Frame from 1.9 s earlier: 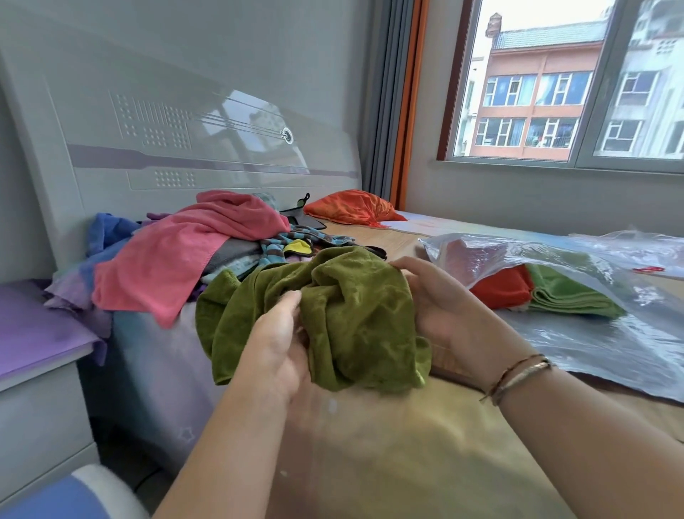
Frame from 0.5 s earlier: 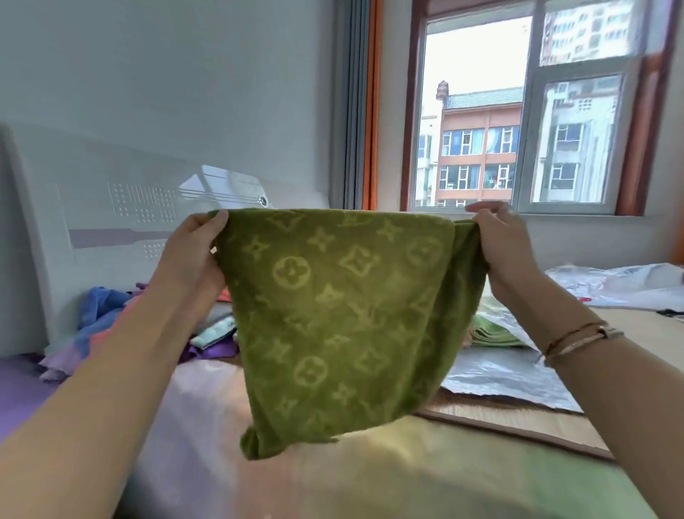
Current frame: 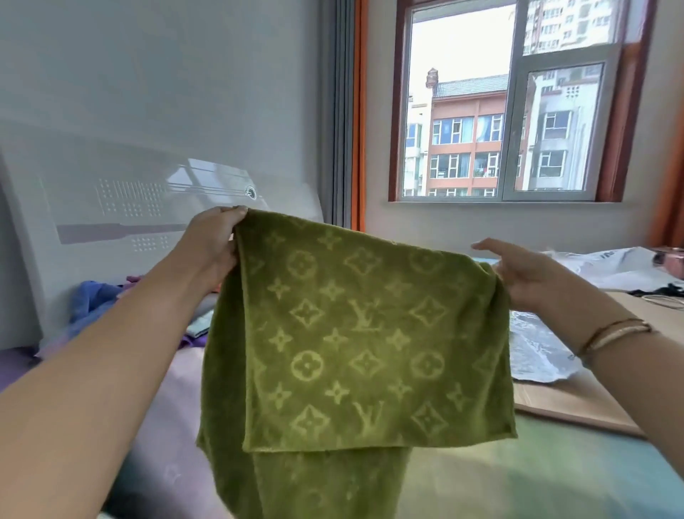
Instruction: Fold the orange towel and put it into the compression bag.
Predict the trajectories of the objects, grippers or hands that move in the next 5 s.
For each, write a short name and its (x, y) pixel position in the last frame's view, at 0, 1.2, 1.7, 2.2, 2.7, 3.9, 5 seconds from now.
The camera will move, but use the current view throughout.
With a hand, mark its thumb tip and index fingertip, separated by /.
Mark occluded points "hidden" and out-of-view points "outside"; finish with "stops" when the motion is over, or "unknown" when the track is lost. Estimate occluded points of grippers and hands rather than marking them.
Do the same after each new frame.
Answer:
olive green patterned towel: (353, 348) (342, 363) (346, 386) (351, 384) (357, 391) (273, 216) (296, 320)
left hand: (247, 207)/(250, 212) (241, 255)/(255, 248) (233, 292)/(257, 260) (257, 283)/(260, 280) (234, 302)/(256, 282) (203, 170)/(206, 158) (237, 277)/(235, 284)
right hand: (466, 249)/(460, 265) (475, 288)/(474, 283) (478, 291)/(460, 272) (445, 310)/(430, 285) (443, 300)/(456, 308) (356, 174)/(353, 171) (357, 290)/(356, 291)

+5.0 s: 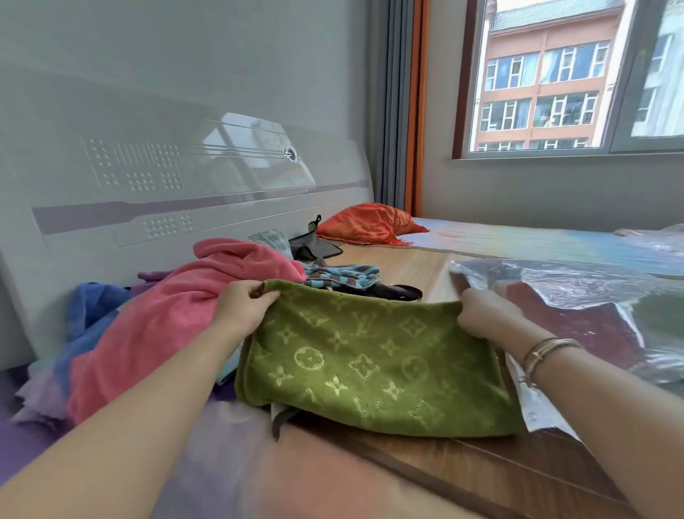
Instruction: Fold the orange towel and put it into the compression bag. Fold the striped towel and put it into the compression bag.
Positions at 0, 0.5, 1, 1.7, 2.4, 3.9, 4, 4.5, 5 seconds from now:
olive green patterned towel: (374, 362) (356, 376) (401, 387) (432, 377) (503, 515) outside outside outside outside
clear plastic compression bag: (588, 326) (588, 326) (588, 326) (588, 326) (588, 326) outside outside outside outside
left hand: (278, 290)/(277, 301) (278, 349)/(263, 367) (331, 298)/(325, 297) (397, 370)/(377, 384) (423, 398)/(435, 373) (659, 388)/outside (683, 371)/outside (660, 343)/outside (671, 366)/outside
right hand: (473, 313)/(466, 311) (406, 361)/(402, 330) (427, 363)/(424, 334) (424, 402)/(429, 367) (495, 417)/(481, 302) outside outside outside (670, 356)/(680, 326)

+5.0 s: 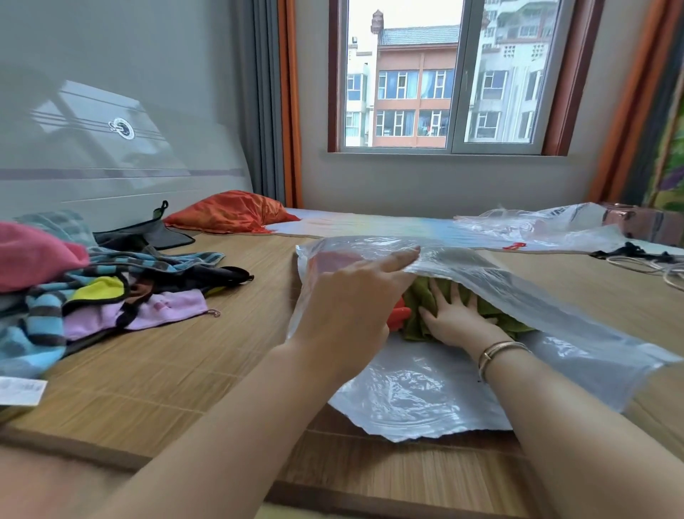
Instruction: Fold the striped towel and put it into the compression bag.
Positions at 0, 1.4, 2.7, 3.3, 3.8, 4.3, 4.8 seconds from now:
blue and brown striped towel: (59, 305) (59, 305) (146, 345) (181, 356) (184, 374) (166, 415) (138, 440)
clear plastic compression bag: (460, 326) (303, 426) stops
left hand: (360, 301)/(418, 273) outside (77, 412)/(84, 412) (84, 441)/(121, 408) (103, 458)/(87, 454) (38, 450)/(38, 454) outside
right hand: (421, 303)/(434, 278) outside/(37, 348) (164, 408)/(134, 400) (176, 388)/(184, 392) (206, 424)/(197, 413) (166, 370)/(201, 382) (143, 428)/(145, 403)

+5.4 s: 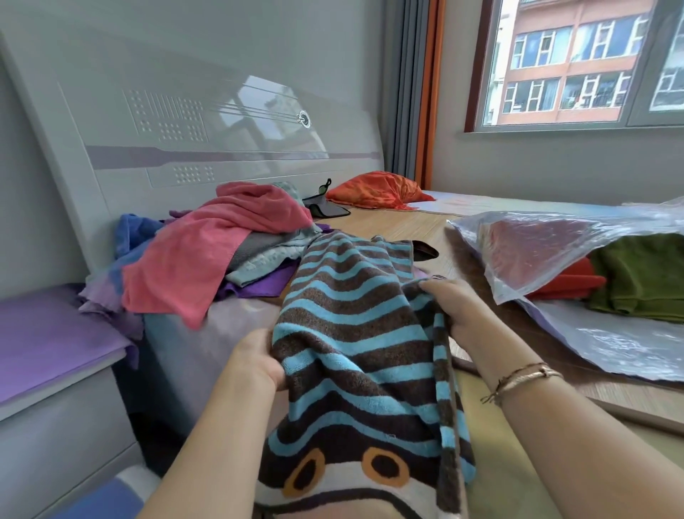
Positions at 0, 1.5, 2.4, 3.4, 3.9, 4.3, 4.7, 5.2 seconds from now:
blue and brown striped towel: (358, 348) (367, 278) (379, 297) (377, 296) (366, 300) (378, 298) (371, 294) (373, 299)
left hand: (298, 326)/(323, 328) (292, 163)/(282, 135) (441, 310)/(448, 299) (419, 307)/(434, 299) (427, 318)/(442, 306) (348, 319)/(370, 306) (332, 320)/(324, 308) (375, 387)/(342, 356)
right hand: (417, 289)/(410, 291) (473, 162)/(458, 158) (482, 301)/(470, 300) (480, 323)/(482, 312) (475, 304)/(465, 295) (502, 293)/(495, 285) (507, 289)/(500, 289) (505, 274)/(507, 275)

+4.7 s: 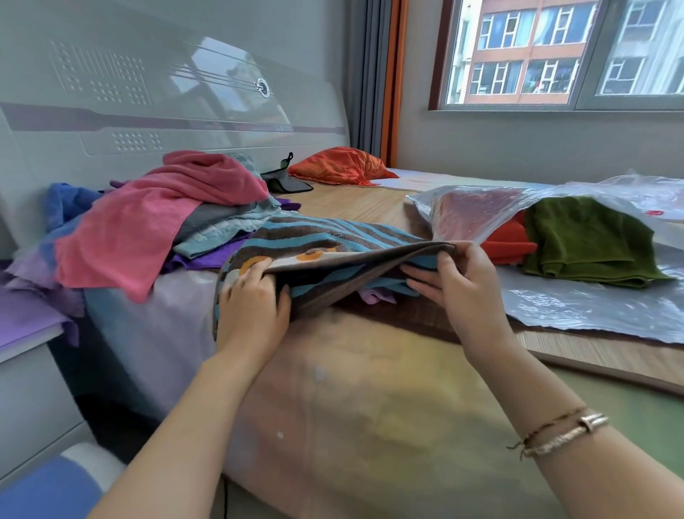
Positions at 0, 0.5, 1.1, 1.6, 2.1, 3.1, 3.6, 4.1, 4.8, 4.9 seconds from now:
blue and brown striped towel: (321, 260) (322, 265) (349, 169) (356, 197) (368, 220) (328, 78) (318, 198) (319, 225) (313, 266) (315, 269)
left hand: (281, 286)/(275, 276) (324, 348)/(292, 321) (254, 198)/(243, 197) (309, 270)/(319, 274) (311, 273)/(320, 261) outside (136, 3)/(136, 17) (225, 139)/(222, 137) (197, 306)/(197, 296) (200, 311)/(203, 302)
right hand: (443, 249)/(435, 249) (442, 235)/(442, 235) (444, 78)/(441, 75) (446, 89)/(442, 90) (469, 117)/(467, 116) outside outside/(457, 8) (415, 126)/(412, 123) (413, 285)/(410, 276) (411, 292)/(400, 279)

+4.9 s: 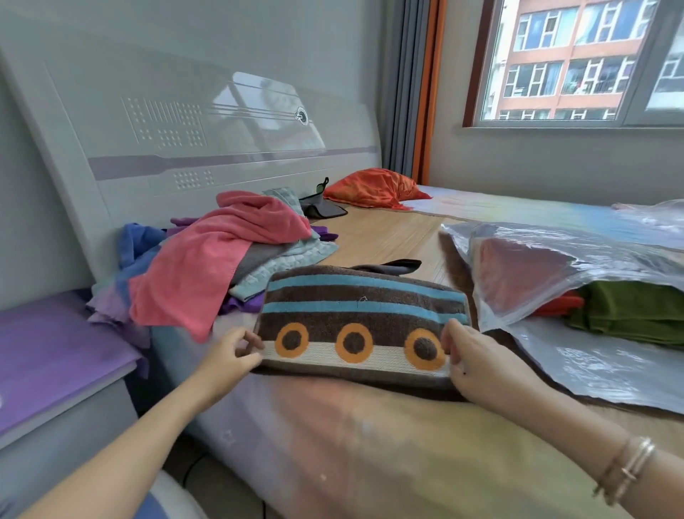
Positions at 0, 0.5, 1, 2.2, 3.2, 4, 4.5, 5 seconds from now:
blue and brown striped towel: (361, 326) (361, 326) (412, 318) (452, 316) (671, 397) (553, 294) (549, 296) (544, 298)
clear plastic compression bag: (582, 307) (582, 307) (582, 307) (582, 307) (681, 306) (626, 314) (632, 319) (639, 325)
left hand: (254, 358)/(257, 351) (284, 330)/(278, 327) (408, 279)/(388, 265) (434, 295)/(433, 268) (542, 334)/(569, 326) (497, 310)/(509, 253) unknown
right hand: (455, 357)/(445, 344) (356, 351)/(365, 307) (457, 282)/(452, 260) (481, 330)/(491, 278) (644, 341)/(641, 316) (486, 282)/(495, 265) unknown

